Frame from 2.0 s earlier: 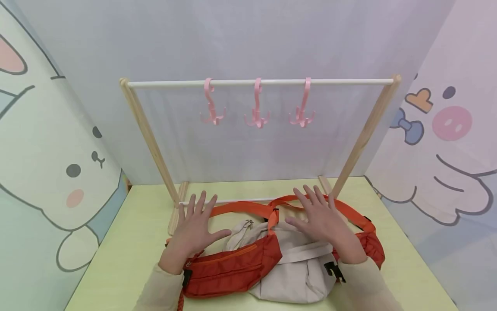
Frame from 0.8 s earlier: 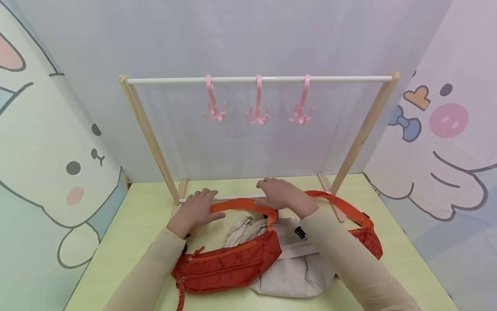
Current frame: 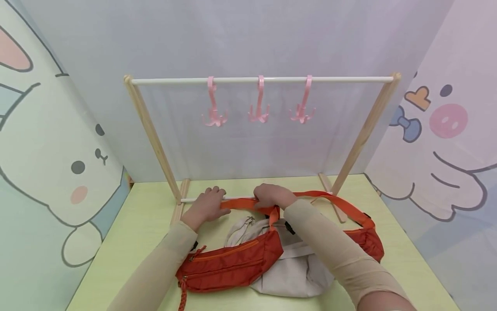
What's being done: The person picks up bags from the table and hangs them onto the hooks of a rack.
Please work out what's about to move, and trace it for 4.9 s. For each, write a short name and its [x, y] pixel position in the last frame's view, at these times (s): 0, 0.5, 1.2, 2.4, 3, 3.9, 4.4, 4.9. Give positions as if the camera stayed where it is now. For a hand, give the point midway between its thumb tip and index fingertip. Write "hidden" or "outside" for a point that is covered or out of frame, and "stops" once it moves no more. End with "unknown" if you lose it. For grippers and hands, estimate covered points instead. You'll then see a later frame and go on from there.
orange waist bag: [231, 265] [231, 265] [231, 266] [229, 269] [227, 259] [224, 239] [218, 205] [216, 203]
left hand: [226, 205] [235, 196] [237, 191] [224, 182] [210, 180] [193, 164] [185, 134] [178, 115]
right hand: [257, 209] [253, 201] [250, 191] [236, 183] [246, 171] [240, 161] [234, 136] [235, 124]

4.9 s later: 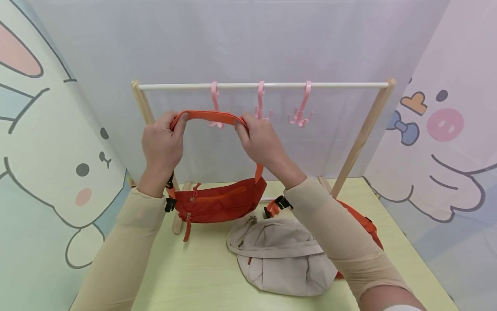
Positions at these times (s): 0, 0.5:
orange waist bag: [220, 202] [223, 191]
left hand: [183, 118] [184, 107]

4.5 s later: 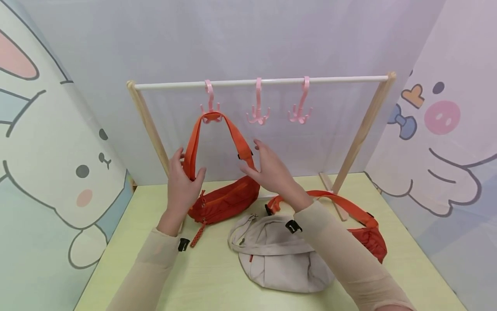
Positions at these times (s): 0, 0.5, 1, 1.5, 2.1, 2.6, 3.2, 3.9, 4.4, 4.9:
left hand: [191, 158] [189, 165] [198, 179] [227, 204] [256, 239] [263, 249] [261, 254] [261, 252] [256, 240] [247, 222]
right hand: [247, 153] [259, 168] [272, 188] [280, 217] [286, 242] [291, 248] [295, 252] [294, 249] [292, 233] [286, 212]

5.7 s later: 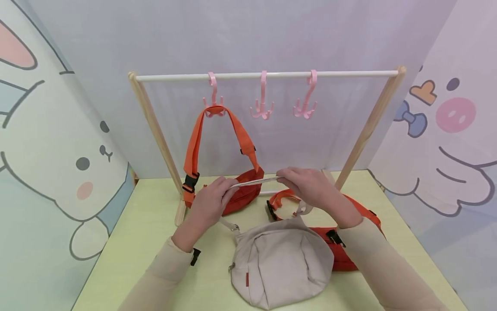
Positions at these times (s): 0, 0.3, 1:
beige shoulder bag: [282, 263] [277, 264] [263, 250]
left hand: [238, 191] [236, 182] [232, 157]
right hand: [278, 184] [278, 175] [279, 147]

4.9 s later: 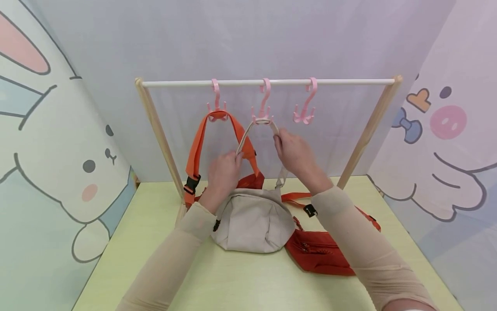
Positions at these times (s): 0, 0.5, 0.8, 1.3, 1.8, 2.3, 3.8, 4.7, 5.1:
left hand: [240, 162] [237, 157] [234, 156] [231, 160] [229, 165] [228, 172] [239, 192] [252, 209] [257, 213]
right hand: [277, 141] [275, 144] [274, 144] [276, 150] [280, 159] [285, 167] [304, 184] [316, 191] [322, 192]

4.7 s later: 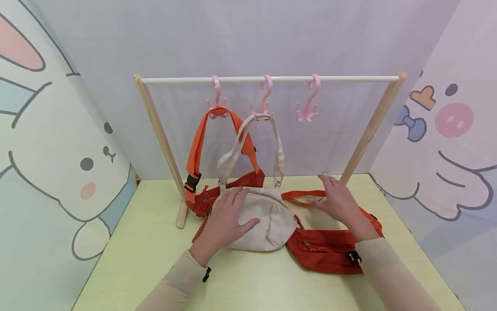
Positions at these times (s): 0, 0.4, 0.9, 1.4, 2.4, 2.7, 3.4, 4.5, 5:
orange waist bag: [331, 251] [331, 251] [331, 251] [334, 250] [337, 251] [340, 252] [343, 232] stops
left hand: [253, 207] [258, 211] [271, 218] [274, 220] [278, 220] [278, 220] [277, 219] [281, 205] [292, 194]
right hand: [317, 190] [323, 190] [324, 195] [320, 204] [334, 189] [345, 177] [364, 159] [370, 145] [360, 140]

